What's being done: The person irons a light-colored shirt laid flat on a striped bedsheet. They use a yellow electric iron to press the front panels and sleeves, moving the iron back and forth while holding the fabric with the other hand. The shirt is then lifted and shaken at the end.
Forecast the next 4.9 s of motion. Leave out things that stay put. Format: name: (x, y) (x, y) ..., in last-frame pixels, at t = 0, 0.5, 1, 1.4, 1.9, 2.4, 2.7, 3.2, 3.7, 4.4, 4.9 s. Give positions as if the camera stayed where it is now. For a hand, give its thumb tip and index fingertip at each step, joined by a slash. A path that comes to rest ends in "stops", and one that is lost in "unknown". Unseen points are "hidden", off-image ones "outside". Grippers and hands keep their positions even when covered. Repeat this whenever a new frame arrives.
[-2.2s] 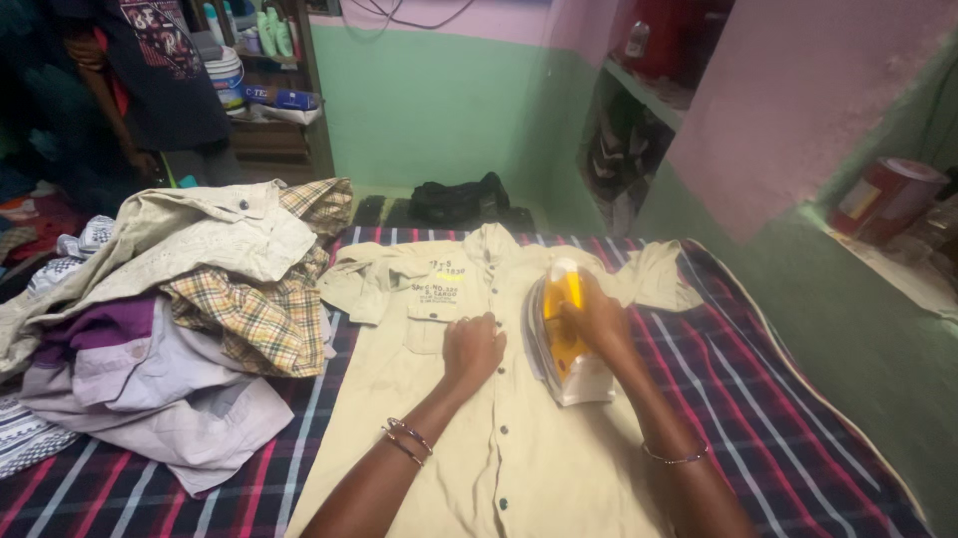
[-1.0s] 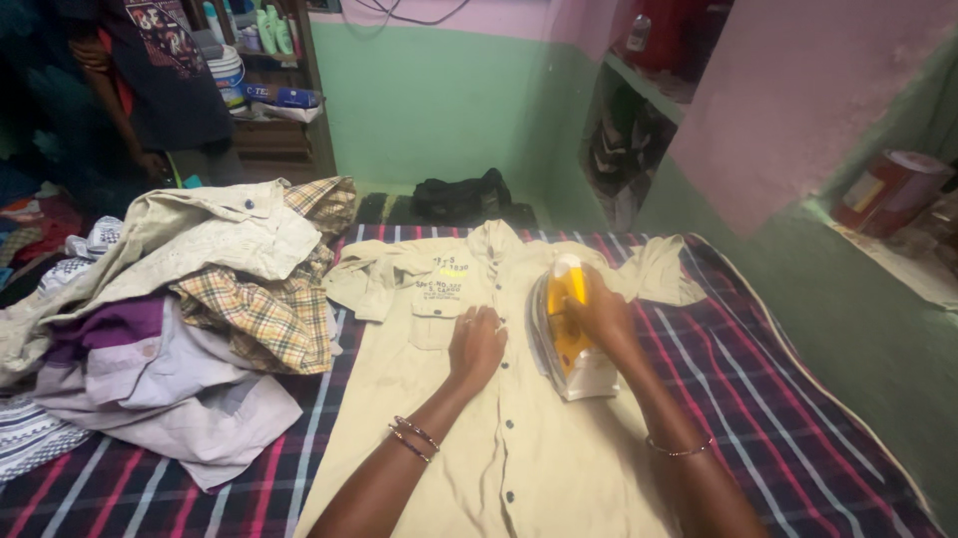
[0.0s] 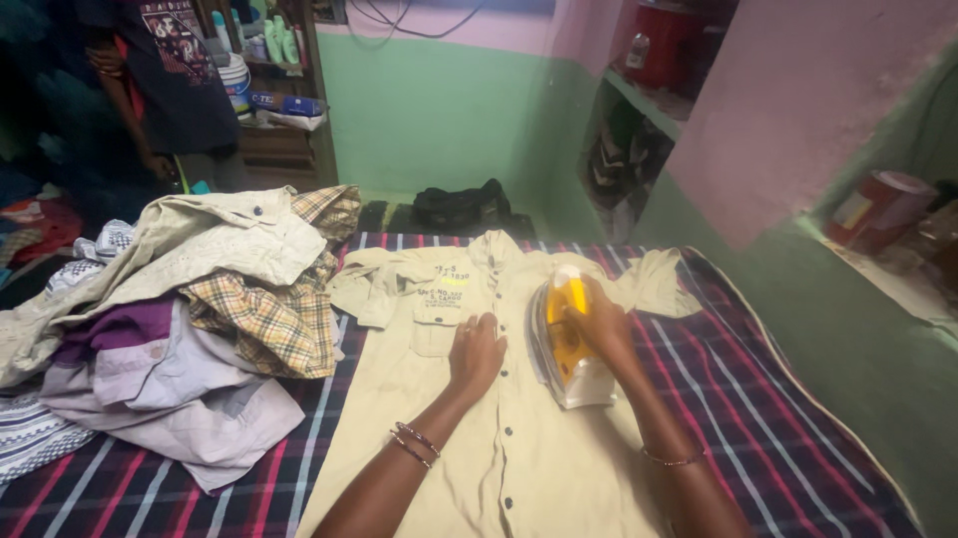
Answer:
yellow and white electric iron: (570, 338) (572, 340) (577, 345) (588, 360) (578, 309) (580, 308) (564, 285) (568, 289) (567, 284) (563, 277) (571, 285)
cream button-up shirt with printed chest text: (506, 399) (506, 399) (506, 399) (506, 399) (506, 399) (506, 399) (506, 399) (503, 370) stops
left hand: (503, 340)/(491, 326) (505, 340)/(494, 327) (505, 338)/(497, 325) (514, 344)/(510, 335) (512, 342)/(507, 334) (514, 342)/(508, 334) (508, 333)/(503, 336) (520, 248)/(507, 239) (487, 238)/(488, 237) (485, 236)/(484, 234) (481, 238)/(480, 236)
right hand: (565, 312)/(585, 274) (567, 313)/(585, 276) (573, 319)/(588, 285) (586, 333)/(602, 297) (574, 279)/(595, 246) (577, 280)/(589, 253) (563, 261)/(576, 234) (568, 267)/(577, 236) (564, 262)/(574, 232) (560, 256)/(572, 227) (571, 267)/(575, 237)

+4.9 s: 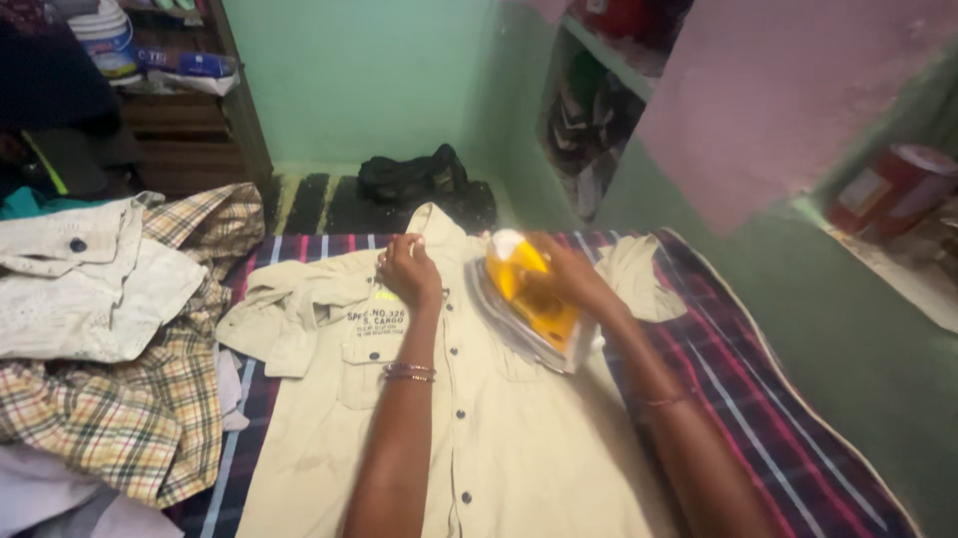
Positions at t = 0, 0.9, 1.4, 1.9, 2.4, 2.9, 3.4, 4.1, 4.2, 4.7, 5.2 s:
yellow and white electric iron: (530, 302) (515, 299) (521, 319) (519, 321) (512, 319) (512, 323) (506, 310) (503, 305) (501, 302) (521, 335) (554, 355)
left hand: (421, 244)/(420, 242) (434, 249)/(419, 228) (420, 268)/(414, 261) (424, 256)/(417, 253) (434, 290)/(428, 288) (433, 281)/(429, 287) (429, 286)/(434, 276) (430, 288)/(426, 260) (438, 297)/(437, 267) (458, 340)/(447, 309) (459, 338)/(451, 309)
right hand: (528, 282)/(533, 241) (506, 276)/(525, 246) (511, 285)/(529, 262) (512, 290)/(514, 237) (507, 295)/(510, 240) (504, 296)/(509, 242) (498, 280)/(507, 228) (500, 278)/(510, 227) (494, 276)/(507, 223) (517, 316)/(526, 252) (549, 338)/(556, 271)

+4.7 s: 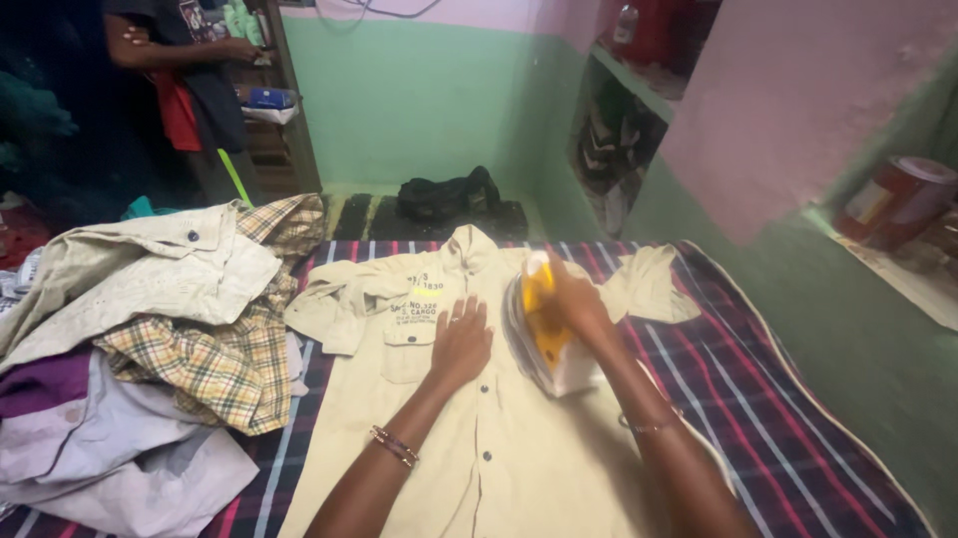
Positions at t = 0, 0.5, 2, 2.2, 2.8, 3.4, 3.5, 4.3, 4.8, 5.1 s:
yellow and white electric iron: (548, 326) (578, 343) (614, 435) (607, 421) (622, 466) (644, 528) (636, 518) (609, 471) (603, 530) (568, 431)
left hand: (490, 329)/(482, 302) (491, 328)/(485, 302) outside/(523, 490) outside outside (531, 514)/(517, 454) (531, 517)/(516, 458) outside outside outside
right hand: (544, 308)/(553, 251) (573, 326)/(580, 268) (611, 413)/(622, 349) (604, 394)/(618, 333) (617, 435)/(628, 367) (635, 492)/(649, 416) (632, 480)/(641, 408) (603, 433)/(613, 372) (592, 493)/(599, 416) (558, 400)/(567, 341)

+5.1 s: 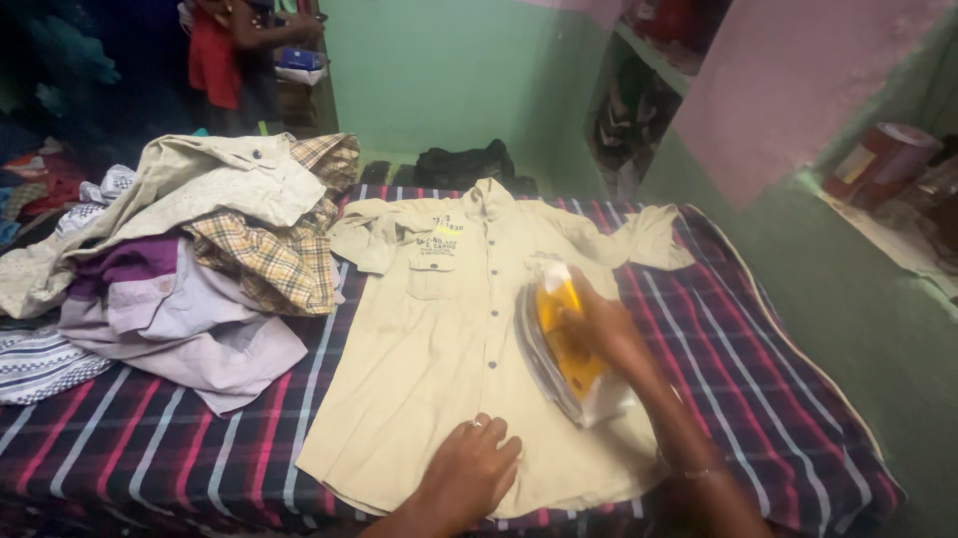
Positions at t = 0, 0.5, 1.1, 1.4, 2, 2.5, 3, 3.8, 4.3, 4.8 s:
yellow and white electric iron: (570, 344) (574, 390) (570, 388) (586, 364) (582, 311) (570, 328) (571, 333) (599, 394) (594, 364) (616, 377)
left hand: (514, 468)/(510, 459) (540, 506)/(536, 490) (521, 457)/(518, 449) (522, 465)/(520, 450) (524, 465)/(520, 449) (507, 435)/(517, 417) (500, 303)/(500, 277) (497, 307)/(497, 280) (516, 328)/(512, 298) (515, 329)/(510, 299)
right hand: (564, 316)/(574, 269) (571, 364)/(571, 307) (569, 364)/(574, 306) (584, 333)/(605, 290) (580, 285)/(590, 252) (565, 301)/(573, 264) (572, 308)/(583, 281) (601, 356)/(605, 326) (595, 342)/(609, 308) (618, 347)/(636, 323)

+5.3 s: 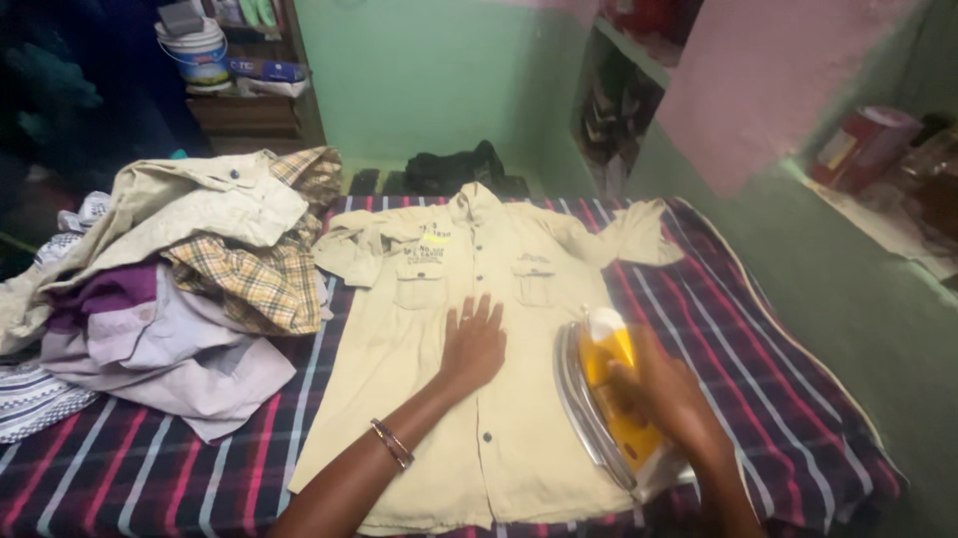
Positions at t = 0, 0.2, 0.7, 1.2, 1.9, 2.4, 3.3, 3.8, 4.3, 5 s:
yellow and white electric iron: (620, 403) (604, 365) (617, 403) (604, 372) (464, 261) (451, 247) (443, 231) (430, 229) stops
cream button-up shirt with printed chest text: (482, 353) (482, 353) (482, 353) (482, 353) (493, 352) (481, 328) (483, 317) stops
left hand: (503, 334)/(497, 305) (505, 333)/(498, 304) (503, 334)/(497, 305) (474, 389)/(466, 350) (399, 265)/(403, 251) (395, 246)/(397, 231) (337, 208)/(335, 201) (383, 238)/(379, 215) (374, 241)/(365, 221) (371, 241)/(358, 222)
right hand: (617, 367)/(632, 339) (606, 335)/(620, 302) (615, 365)/(629, 342) (601, 341)/(605, 308) (456, 227)/(466, 197) (444, 216)/(450, 185) (435, 207)/(436, 177) (427, 208)/(432, 176) (427, 207)/(420, 168) (424, 211)/(413, 174)

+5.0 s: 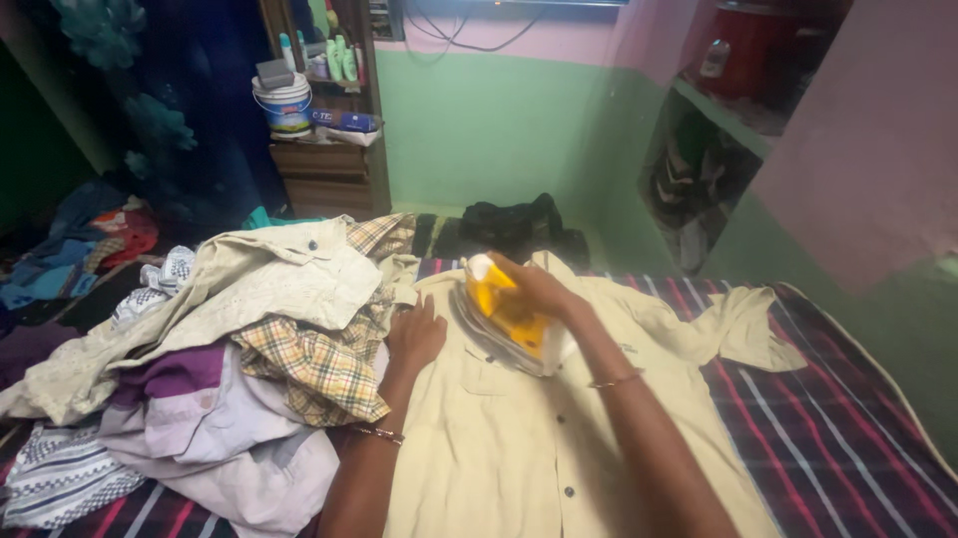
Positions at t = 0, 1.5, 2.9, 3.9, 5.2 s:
yellow and white electric iron: (506, 315) (522, 328) (509, 315) (484, 295) (497, 298)
left hand: (440, 318)/(427, 295) (434, 320)/(425, 299) (439, 310)/(437, 289) (439, 318)/(433, 316) (437, 315)/(428, 301)
right hand: (503, 295)/(494, 253) (513, 299)/(515, 262) (503, 292)/(498, 251) (481, 273)/(484, 232) (491, 272)/(496, 233)

